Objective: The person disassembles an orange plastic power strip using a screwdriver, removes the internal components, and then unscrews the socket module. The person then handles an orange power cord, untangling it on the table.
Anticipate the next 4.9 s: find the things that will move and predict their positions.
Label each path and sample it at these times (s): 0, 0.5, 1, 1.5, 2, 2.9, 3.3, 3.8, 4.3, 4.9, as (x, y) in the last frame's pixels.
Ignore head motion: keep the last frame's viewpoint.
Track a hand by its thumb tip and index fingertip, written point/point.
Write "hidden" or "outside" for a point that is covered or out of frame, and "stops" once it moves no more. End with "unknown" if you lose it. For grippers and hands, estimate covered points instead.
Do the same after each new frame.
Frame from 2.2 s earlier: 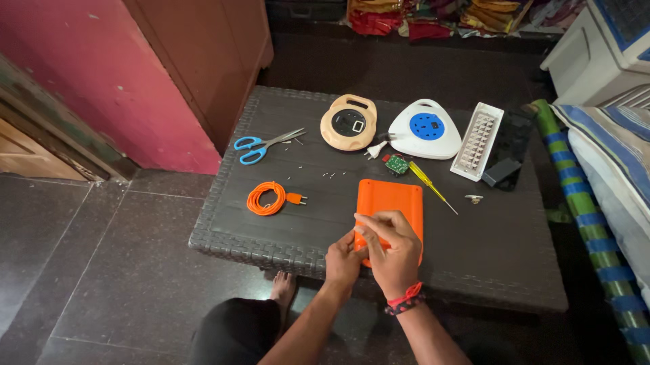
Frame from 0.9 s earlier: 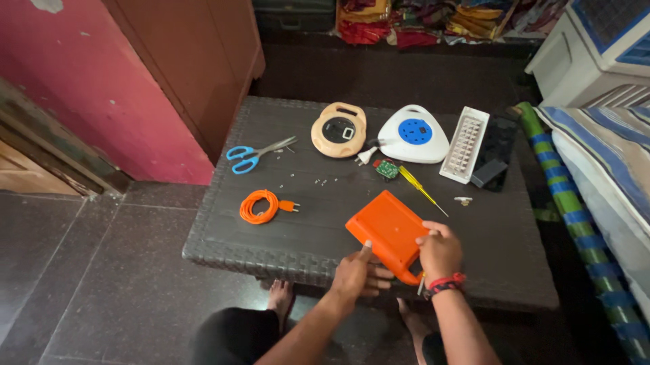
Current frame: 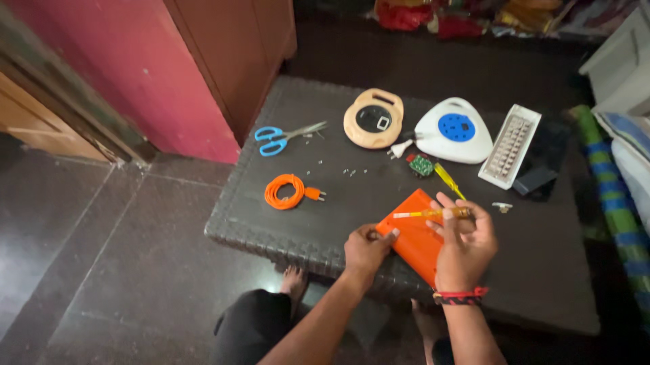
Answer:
orange power strip body: (425, 239) (429, 230) (431, 228) (435, 237) (436, 241) stops
amber-handled screwdriver: (435, 214) (431, 225) (415, 228) (397, 233) (402, 227) (409, 231) stops
left hand: (396, 232)/(389, 231) (393, 238)/(388, 226) (395, 239)/(387, 230) (392, 244)/(385, 236) (396, 246)/(390, 237) (403, 246)/(394, 239) stops
right hand: (449, 209)/(459, 200) (434, 222)/(450, 211) (415, 227)/(427, 218) (387, 231)/(404, 228) (408, 230)/(400, 204) (411, 223)/(401, 210) (411, 223)/(409, 209) (420, 224)/(408, 211) (418, 223)/(420, 213) (416, 226)/(421, 213)

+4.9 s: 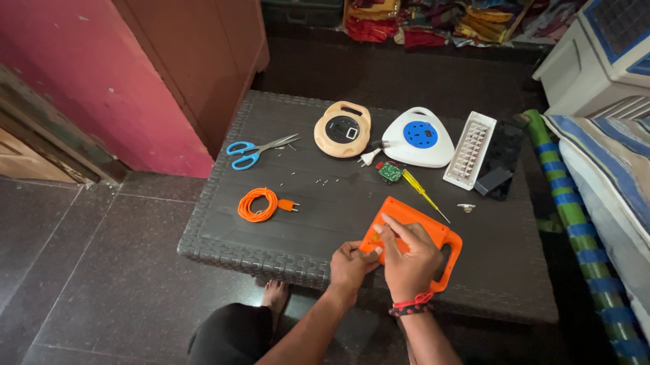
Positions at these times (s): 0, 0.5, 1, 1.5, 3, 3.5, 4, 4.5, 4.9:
orange power strip body: (410, 243) (411, 244) (424, 251) (427, 251) (410, 241) (415, 239) (414, 237) stops
amber-handled screwdriver: (379, 234) (374, 236) (432, 264) hidden (401, 227) (397, 230) (382, 230) stops
left hand: (377, 249)/(368, 244) (375, 250)/(367, 247) (385, 269)/(374, 282) (392, 245)/(369, 218) (379, 252)/(365, 238) (382, 254)/(368, 236) (379, 251)/(366, 236) stops
right hand: (382, 228)/(386, 215) (378, 233)/(367, 222) (448, 246)/(440, 230) (430, 242)/(418, 231) (408, 220)/(416, 199) (394, 223)/(408, 205) (378, 227)/(387, 205) (383, 223)/(389, 208) (380, 229)/(380, 209)

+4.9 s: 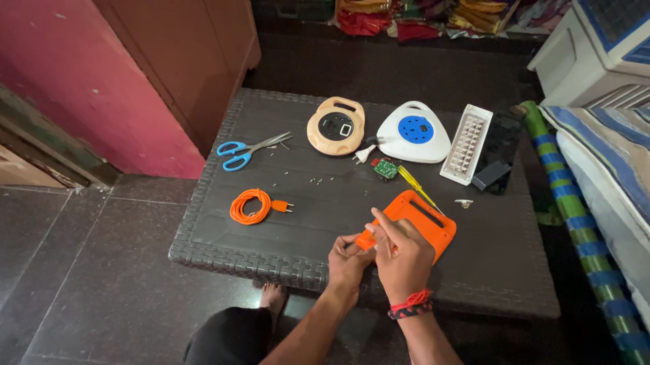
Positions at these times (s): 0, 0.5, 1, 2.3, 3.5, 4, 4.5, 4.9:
orange power strip body: (406, 234) (406, 234) (407, 235) (410, 236) (388, 246) (392, 241) stops
amber-handled screwdriver: (374, 232) (377, 230) (379, 233) (394, 231) (407, 256) (407, 225) (390, 226) (379, 224)
left hand: (373, 248)/(359, 237) (375, 245)/(359, 237) (376, 247)/(361, 237) (385, 248)/(367, 235) (367, 244)/(346, 221) (374, 242)/(368, 220) (370, 245)/(361, 221) (370, 243)/(360, 221)
right hand: (376, 228)/(375, 208) (385, 225)/(377, 208) (380, 226)/(376, 214) (411, 225)/(403, 217) (429, 244)/(425, 226) (420, 216)/(435, 197) (396, 225)/(401, 208) (392, 225)/(388, 210)

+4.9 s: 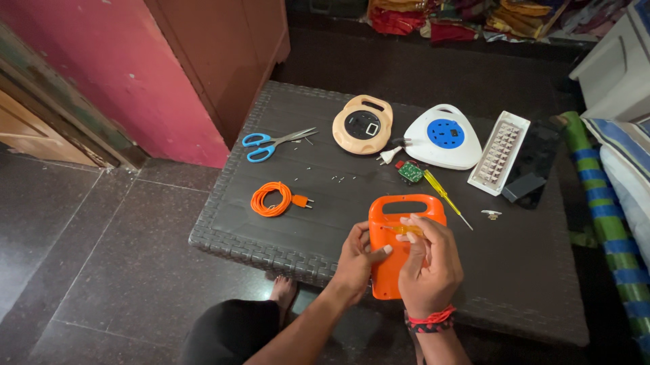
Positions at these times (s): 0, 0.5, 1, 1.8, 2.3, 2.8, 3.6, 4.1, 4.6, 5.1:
orange power strip body: (408, 246) (420, 259) (420, 262) (420, 266) stops
amber-handled screwdriver: (403, 230) hidden hidden hidden (413, 236) (411, 234) (416, 236) (416, 234) stops
left hand: (390, 248)/(381, 224) (390, 249)/(388, 239) (389, 261)/(386, 243) (393, 265)/(389, 244) (398, 262)/(388, 243) stops
right hand: (417, 232)/(415, 217) (385, 232)/(383, 208) (395, 227)/(392, 206) (400, 229)/(394, 212) (412, 227)/(401, 214) (410, 223)/(407, 213) (407, 225)/(408, 211) (413, 224)/(405, 212) (408, 222)/(409, 210) (406, 226)/(405, 213)

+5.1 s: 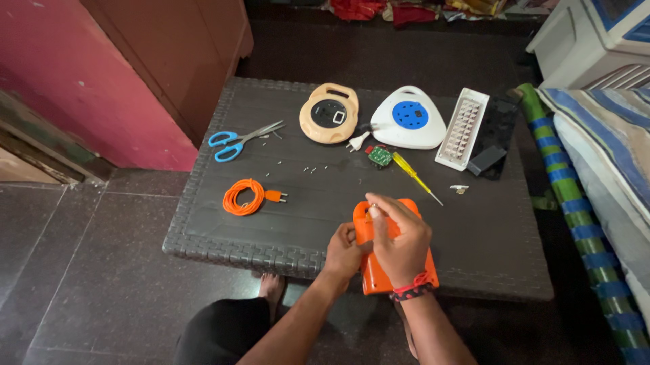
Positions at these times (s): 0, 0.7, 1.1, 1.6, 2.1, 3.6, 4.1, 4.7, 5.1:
orange power strip body: (394, 247) (393, 247) (393, 244) (382, 209) (362, 220) (364, 195) (365, 203) stops
grey power strip cover: hidden hidden hidden hidden (359, 215) (363, 192) (362, 200) stops
amber-handled screwdriver: (372, 214) (369, 215) (470, 217) (456, 255) (474, 246) stops
left hand: (372, 242)/(362, 226) (374, 242)/(363, 226) (374, 237)/(364, 220) (363, 233)/(361, 211) (354, 251)/(372, 230) (379, 248)/(381, 234) (379, 253)/(378, 240) stops
right hand: (373, 208)/(371, 196) (377, 210)/(365, 198) (464, 200)/(459, 192) (410, 228)/(414, 220) (420, 206)/(395, 208) (396, 220)/(387, 211) (393, 225)/(385, 216) (396, 222)/(389, 215) (400, 217)/(392, 213)

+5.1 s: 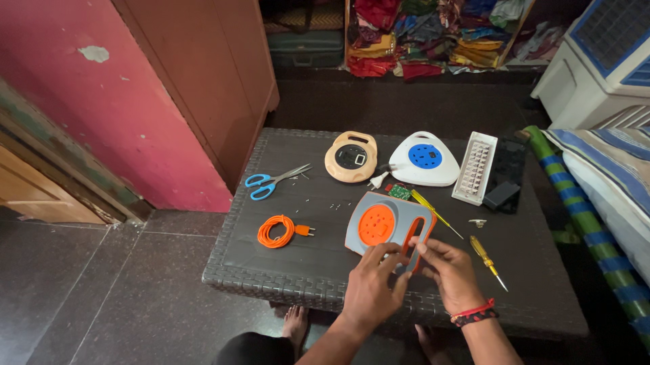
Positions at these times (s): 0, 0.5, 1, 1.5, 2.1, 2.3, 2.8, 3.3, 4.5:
orange power strip body: (390, 231) (388, 231) (392, 233) (394, 239) (397, 242) (398, 243) (408, 248) (404, 258) (410, 257)
grey power strip cover: (388, 229) (386, 228) (391, 231) (394, 235) (397, 238) (398, 238) (400, 215) (309, 212) (491, 244)
left hand: (408, 276)/(406, 261) (402, 280)/(405, 264) (413, 278)/(412, 268) (419, 273)/(415, 255) (427, 274)/(422, 265) (433, 282)/(418, 263) (396, 229)/(389, 228) (263, 230)/(277, 217) (401, 276)/(394, 244)
right hand: (422, 246)/(414, 243) (420, 248)/(412, 245) (427, 252)/(419, 249) (430, 261)/(420, 252) (432, 258)/(429, 266) (436, 263)/(428, 266) (434, 275)/(430, 264) (451, 267)/(445, 252) (545, 272)/(540, 266)

